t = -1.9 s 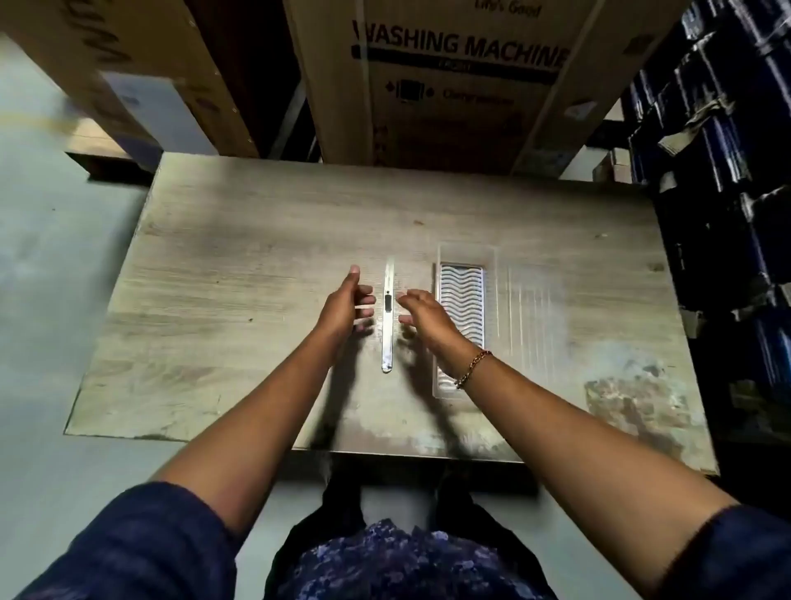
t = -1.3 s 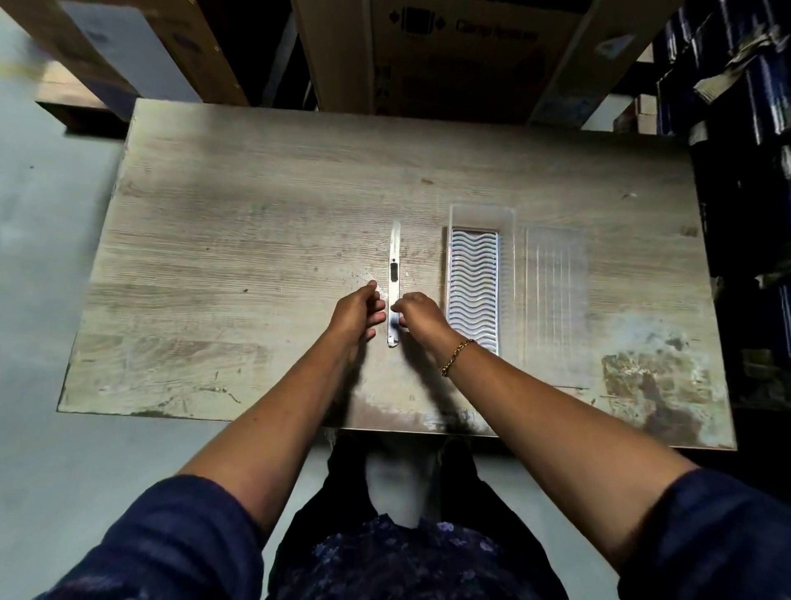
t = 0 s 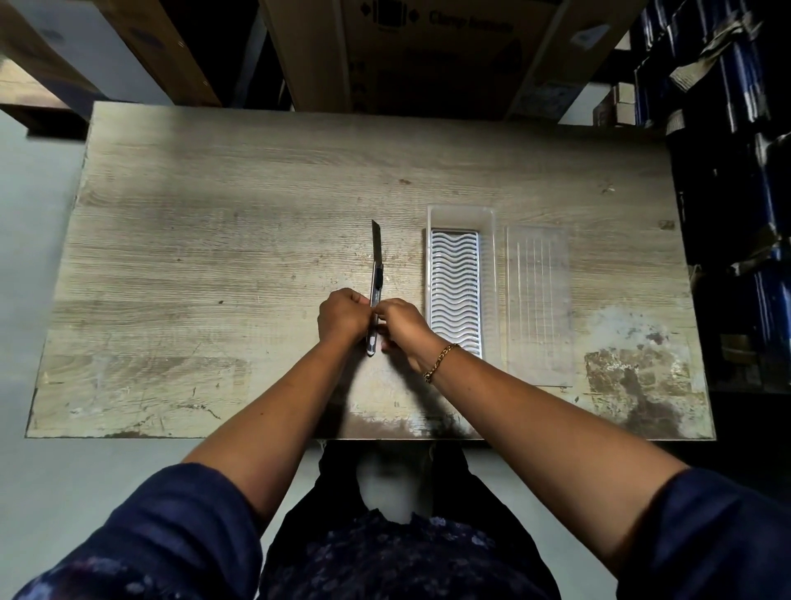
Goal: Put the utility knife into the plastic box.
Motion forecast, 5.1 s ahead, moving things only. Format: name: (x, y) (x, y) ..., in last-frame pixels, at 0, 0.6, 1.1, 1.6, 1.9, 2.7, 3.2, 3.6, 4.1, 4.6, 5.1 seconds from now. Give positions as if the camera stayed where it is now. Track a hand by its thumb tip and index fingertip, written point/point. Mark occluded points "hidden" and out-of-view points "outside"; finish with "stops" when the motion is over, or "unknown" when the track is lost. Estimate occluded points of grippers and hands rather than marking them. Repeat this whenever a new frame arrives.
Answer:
silver utility knife: (376, 298) (381, 263) (401, 251) (405, 247) (404, 244) (411, 234) (411, 228) (410, 223) (409, 214) (414, 213) (429, 223)
left hand: (364, 309)/(371, 305) (377, 286)/(381, 277) (393, 273)/(400, 260) (395, 273)/(405, 256) (396, 268)/(403, 251) (403, 255)/(411, 236) (404, 248)/(413, 226) (401, 240)/(409, 219) (402, 231)/(408, 210) (407, 228)/(413, 210) (421, 240)/(429, 221)
right hand: (375, 311)/(370, 312) (398, 256)/(396, 250) (399, 221)/(394, 204) (407, 217)/(401, 191) (409, 221)/(403, 191) (415, 232)/(411, 190) (415, 242)/(412, 196) (414, 250)/(410, 204) (415, 251)/(419, 209) (420, 254)/(423, 209) (466, 214)/(445, 201)

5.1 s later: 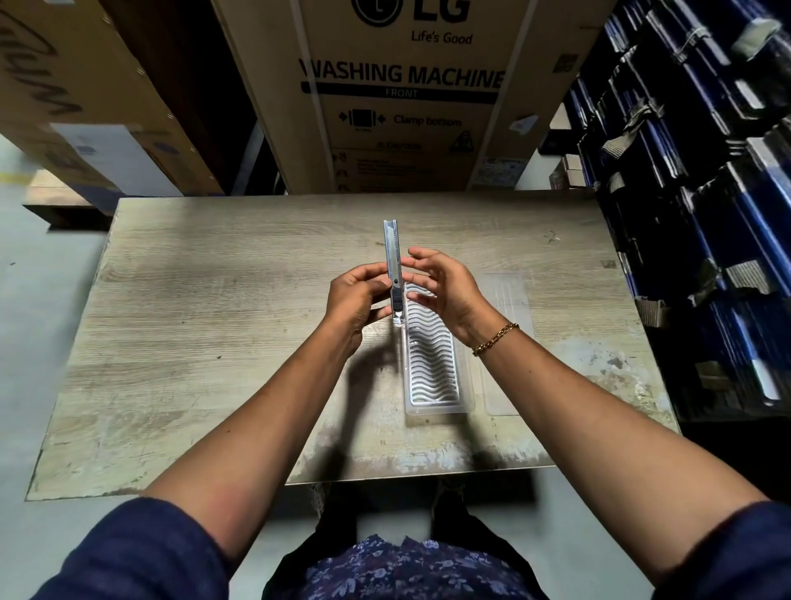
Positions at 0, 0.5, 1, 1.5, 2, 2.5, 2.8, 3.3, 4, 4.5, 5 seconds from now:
silver utility knife: (394, 272) (423, 286) (434, 312) (431, 326) (432, 336) stops
left hand: (389, 286)/(394, 270) (417, 296)/(424, 283) (427, 321)/(436, 297) (424, 305)/(443, 314) (420, 293)/(453, 320) (420, 295)/(455, 318) (420, 297)/(453, 323) (417, 296)/(449, 318) (415, 294)/(447, 316) (437, 288)/(454, 306) (497, 287)/(499, 298)
right hand: (422, 263)/(406, 253) (449, 271)/(426, 265) (456, 295)/(434, 290) (448, 305)/(434, 307) (435, 311)/(420, 322) (431, 313)/(414, 324) (430, 314)/(417, 324) (431, 315)/(419, 327) (434, 312)/(421, 325) (444, 294)/(431, 298) (530, 294)/(522, 296)

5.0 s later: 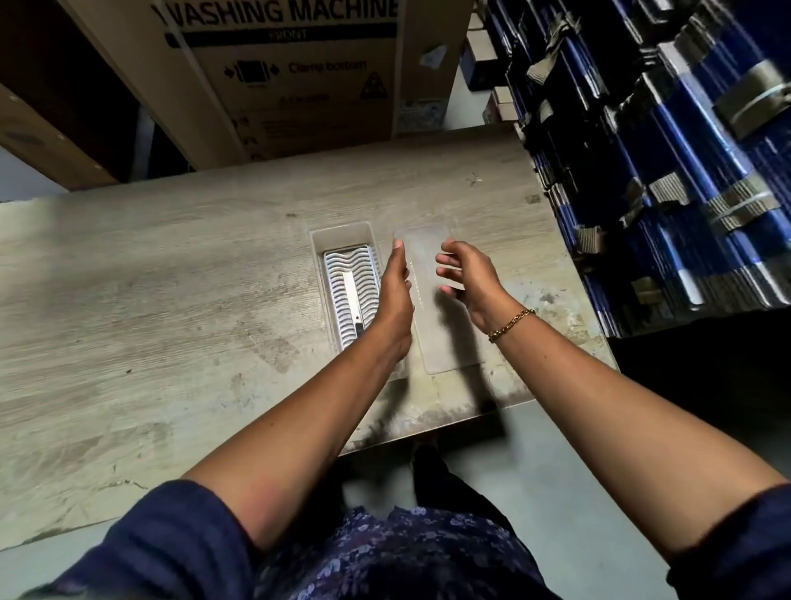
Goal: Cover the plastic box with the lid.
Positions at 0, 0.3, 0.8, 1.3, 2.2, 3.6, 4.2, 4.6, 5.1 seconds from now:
clear plastic lid: (435, 296) (435, 296) (439, 294) (444, 287) (373, 254) (360, 301) stops
left hand: (405, 245)/(415, 256) (418, 253)/(422, 274) (420, 273)/(421, 286) (435, 273)/(426, 288) (346, 296)/(339, 267) (333, 338)/(322, 310) (361, 380)/(329, 307) (362, 371)/(323, 308) (358, 345)/(334, 306)
right hand: (446, 246)/(438, 249) (467, 274)/(463, 285) (461, 300)/(465, 308) (471, 299)/(479, 302) (409, 278)/(410, 261) (395, 325)/(393, 306) (396, 372)/(393, 301) (381, 358)/(399, 294) (369, 340)/(373, 296)

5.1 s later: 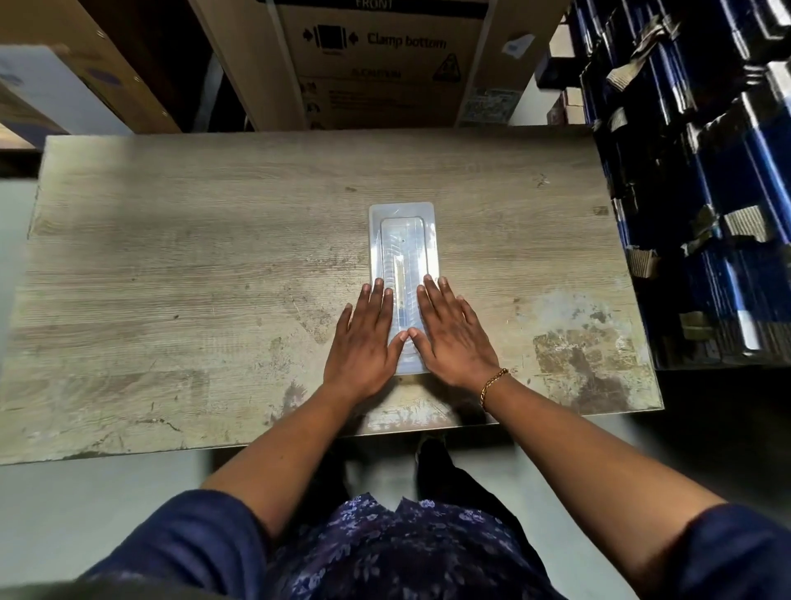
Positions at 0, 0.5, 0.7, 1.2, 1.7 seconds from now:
left hand: (403, 330)/(385, 287) (401, 332)/(383, 290) (398, 319)/(382, 277) (403, 292)/(381, 255) (403, 284)/(381, 245)
right hand: (414, 328)/(424, 284) (414, 330)/(425, 286) (414, 316)/(426, 272) (411, 291)/(424, 249) (411, 283)/(422, 239)

